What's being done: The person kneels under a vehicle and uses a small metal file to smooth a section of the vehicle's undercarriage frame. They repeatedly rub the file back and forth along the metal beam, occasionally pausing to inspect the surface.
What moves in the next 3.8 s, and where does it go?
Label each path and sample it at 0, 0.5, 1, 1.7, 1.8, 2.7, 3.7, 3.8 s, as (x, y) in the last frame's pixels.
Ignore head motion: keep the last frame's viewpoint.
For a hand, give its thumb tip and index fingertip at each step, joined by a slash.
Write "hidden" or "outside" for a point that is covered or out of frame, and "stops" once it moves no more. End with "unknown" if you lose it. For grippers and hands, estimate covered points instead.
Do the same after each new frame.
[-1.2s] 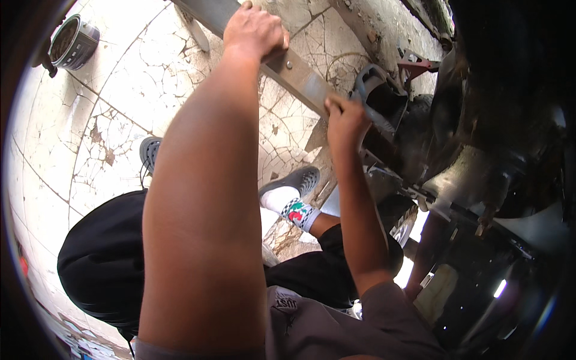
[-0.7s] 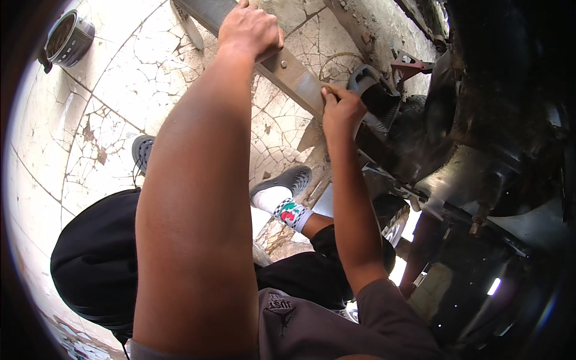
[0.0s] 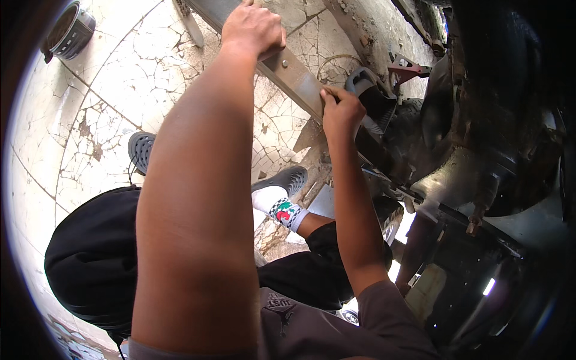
small metal file: (330, 93) (327, 100) (325, 113) (323, 111) (327, 107) (326, 101) (328, 96) (323, 103)
right hand: (322, 98)/(326, 94) (319, 102)/(324, 97) (318, 110)/(322, 105) (317, 105)/(321, 100) (319, 103)/(323, 100) (319, 96)/(322, 96) (316, 98)/(320, 97) (315, 100)/(318, 99)

